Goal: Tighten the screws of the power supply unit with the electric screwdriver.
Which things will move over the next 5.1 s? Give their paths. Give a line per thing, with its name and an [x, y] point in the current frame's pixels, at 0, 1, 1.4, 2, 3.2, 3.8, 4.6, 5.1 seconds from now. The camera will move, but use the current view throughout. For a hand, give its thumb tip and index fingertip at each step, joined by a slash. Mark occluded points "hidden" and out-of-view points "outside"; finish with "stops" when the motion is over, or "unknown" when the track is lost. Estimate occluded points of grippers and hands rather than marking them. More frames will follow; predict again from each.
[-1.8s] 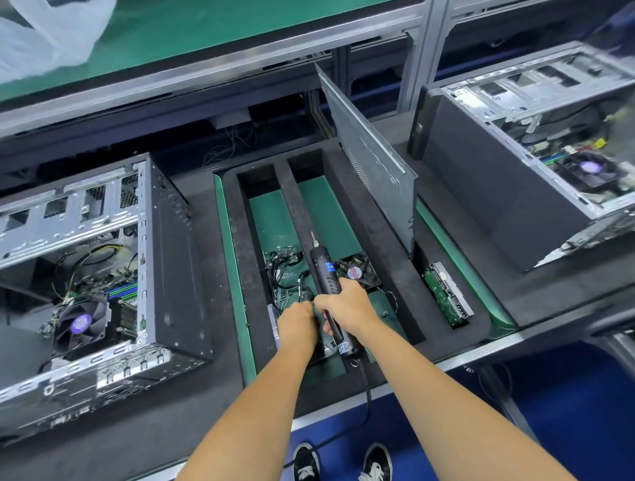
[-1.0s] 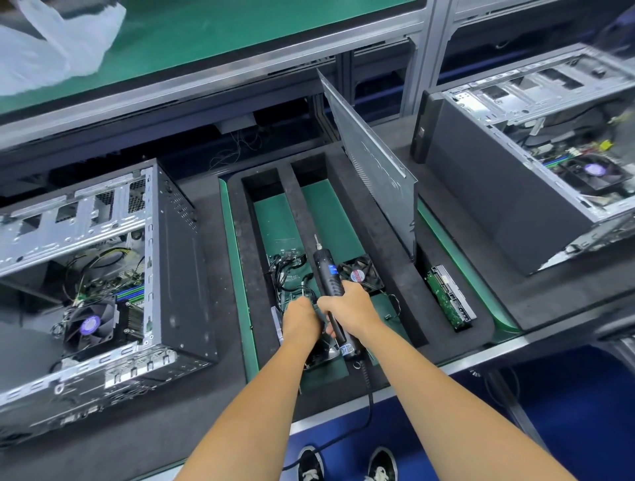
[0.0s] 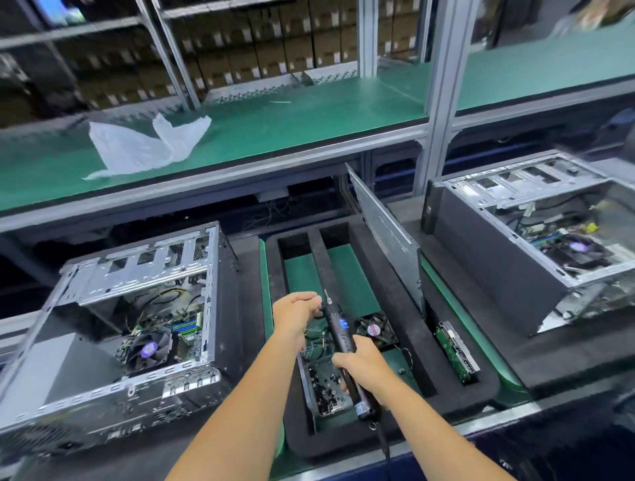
black electric screwdriver: [347, 353] [164, 403] outside outside outside outside outside outside
small screw: [322, 300] [121, 311] outside hidden [36, 476] [37, 466] [33, 464] hidden
left hand: [319, 302]/[318, 297] [127, 303]/[115, 307] outside outside [37, 480]/outside [35, 467]/[39, 469] [33, 469]/[38, 468] [20, 436]/[16, 456]
right hand: [334, 360]/[342, 354] [138, 429]/[156, 407] outside outside outside outside outside outside

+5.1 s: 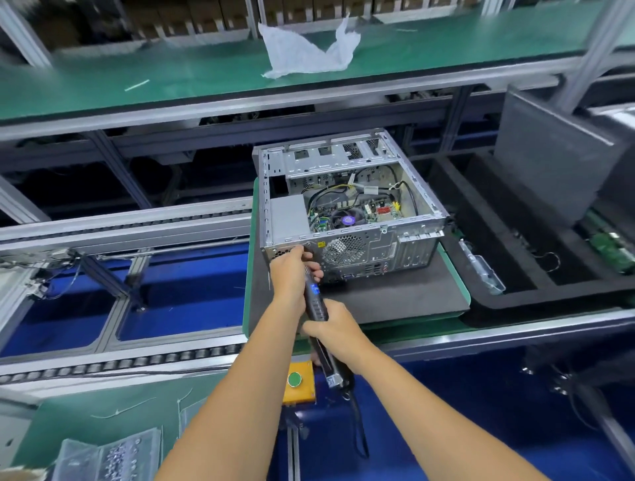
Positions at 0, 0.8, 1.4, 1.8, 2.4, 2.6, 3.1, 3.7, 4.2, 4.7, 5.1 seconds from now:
black electric screwdriver: [321, 325] [474, 213] [526, 224] [514, 232] [515, 230] [516, 230] [515, 229] [516, 232] [501, 191] [476, 205] [434, 278]
small screw: hidden hidden hidden hidden hidden hidden hidden hidden [474, 142] [439, 147] [388, 211]
left hand: [303, 249]/[310, 259] [436, 141]/[453, 159] [490, 230]/[497, 230] [482, 256]/[487, 259] [481, 256]/[499, 259] [485, 254]/[499, 255] [482, 255]/[500, 257] [485, 219]/[492, 216] [475, 136]/[475, 135] [439, 137]/[444, 142] [391, 204]/[394, 202]
right hand: [305, 331]/[312, 322] [454, 220]/[468, 215] [514, 229]/[519, 223] [505, 237]/[511, 235] [505, 232]/[509, 234] [506, 232]/[509, 235] [507, 231]/[509, 234] [505, 235]/[514, 233] [488, 193]/[494, 193] [462, 212]/[466, 209] [420, 288]/[424, 279]

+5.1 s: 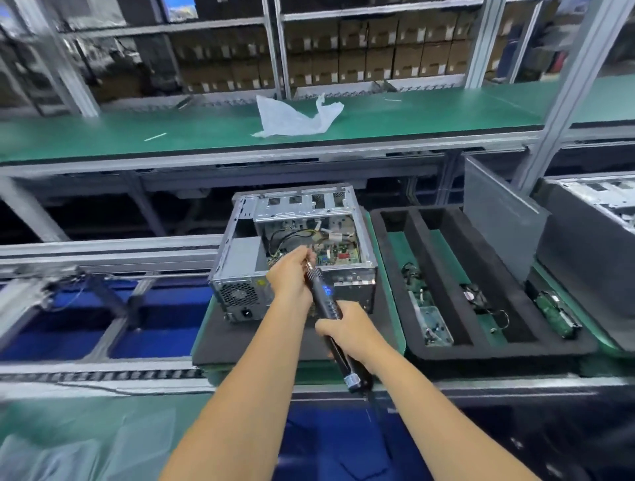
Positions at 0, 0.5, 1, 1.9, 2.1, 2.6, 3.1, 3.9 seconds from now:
black electric screwdriver: [333, 322] [269, 358] [257, 374] [263, 382] [265, 382] [266, 379] [264, 378] [263, 383]
small screw: [307, 260] [252, 294] [246, 313] [259, 322] stops
left hand: [311, 254]/[311, 252] [253, 290]/[255, 291] [249, 306]/[251, 305] [259, 326]/[261, 327] [261, 326]/[256, 327] [259, 326]/[260, 325] [257, 323]/[259, 323] [255, 319]/[259, 324]
right hand: [318, 330]/[325, 323] [253, 370]/[264, 360] [244, 385]/[253, 374] [240, 401]/[254, 376] [245, 399]/[258, 380] [248, 394]/[260, 376] [246, 394]/[259, 375] [237, 390]/[258, 373]

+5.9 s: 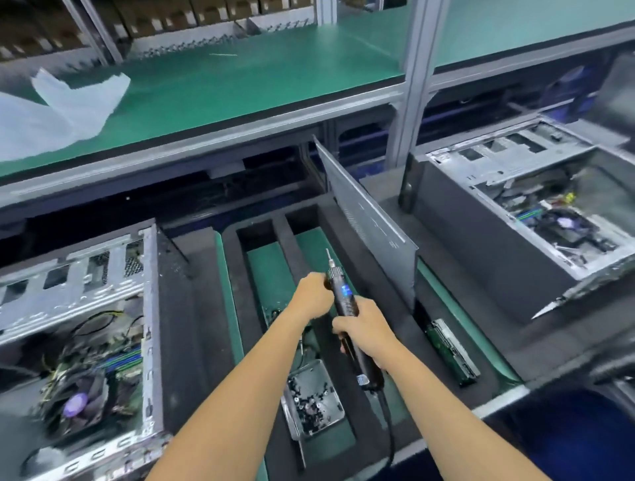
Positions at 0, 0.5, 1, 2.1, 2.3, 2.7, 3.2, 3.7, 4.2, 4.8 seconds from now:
black electric screwdriver: [352, 320] [375, 315] [361, 296] [46, 356] [80, 377] [103, 383] [69, 394] [279, 344] [337, 377] [341, 365]
black case fan with round label: hidden hidden hidden outside [31, 392] [69, 407] [65, 395] stops
right hand: [337, 329]/[346, 319] [362, 322]/[364, 313] [347, 304]/[348, 295] outside/[17, 330] [33, 381]/[60, 370] [67, 384]/[83, 373] [26, 402]/[46, 388] [256, 353]/[263, 339] [320, 378]/[332, 367] [324, 370]/[335, 361]

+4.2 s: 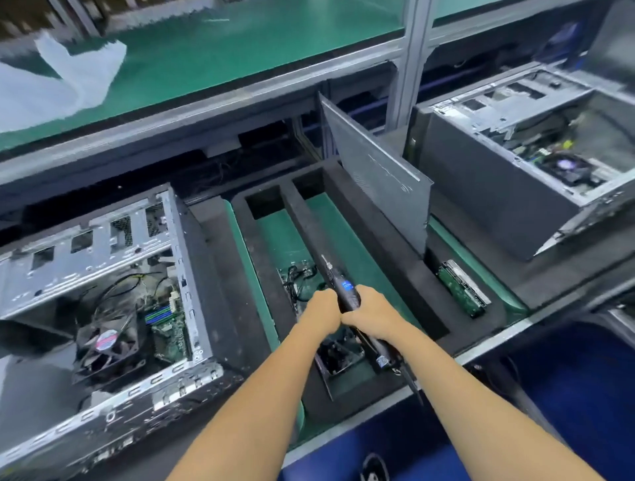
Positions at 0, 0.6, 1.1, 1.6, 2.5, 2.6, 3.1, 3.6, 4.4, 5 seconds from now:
black electric screwdriver: [359, 315] [361, 307] [348, 278] [238, 267] [133, 334] [131, 334] [132, 341] [109, 368] outside outside
black case fan with round label: [107, 342] [107, 342] [107, 342] [107, 342] [107, 342] [107, 342] [111, 351] [63, 373] outside outside
small screw: hidden hidden [307, 230] [179, 186] [75, 264] [76, 263] hidden hidden hidden hidden
left hand: [328, 313]/[331, 311] [337, 320]/[342, 319] [304, 233]/[305, 234] [171, 191]/[178, 184] [67, 256]/[81, 260] [60, 254]/[84, 255] [130, 331]/[126, 302] [98, 330]/[74, 331] [68, 402]/[21, 444] [55, 413]/[8, 458]
right hand: [343, 318]/[353, 307] [345, 312]/[355, 303] [329, 284]/[337, 274] [210, 282]/[224, 261] [104, 357]/[115, 333] [99, 356]/[112, 331] [103, 359]/[115, 337] [77, 385]/[91, 364] outside outside

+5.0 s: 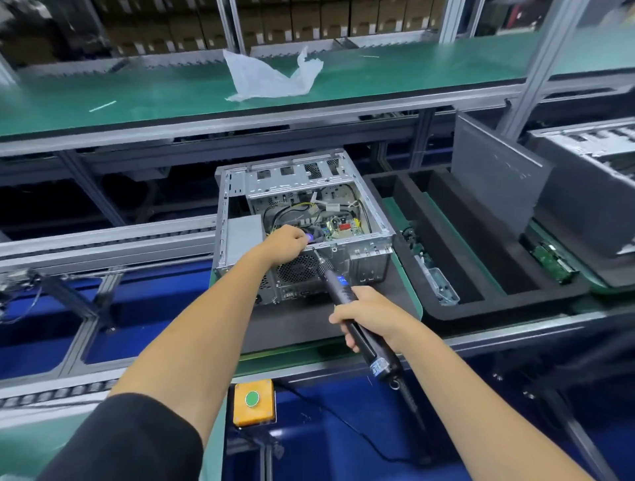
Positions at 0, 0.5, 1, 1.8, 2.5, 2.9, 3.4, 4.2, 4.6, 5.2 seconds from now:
right hand: [331, 318]/[340, 307] [326, 332]/[338, 314] [330, 341]/[338, 314] [333, 338]/[336, 313] [332, 335]/[335, 311] [336, 333]/[337, 310] [336, 334]/[337, 309] [331, 338]/[334, 316] [337, 336]/[339, 313] [328, 338]/[334, 314]

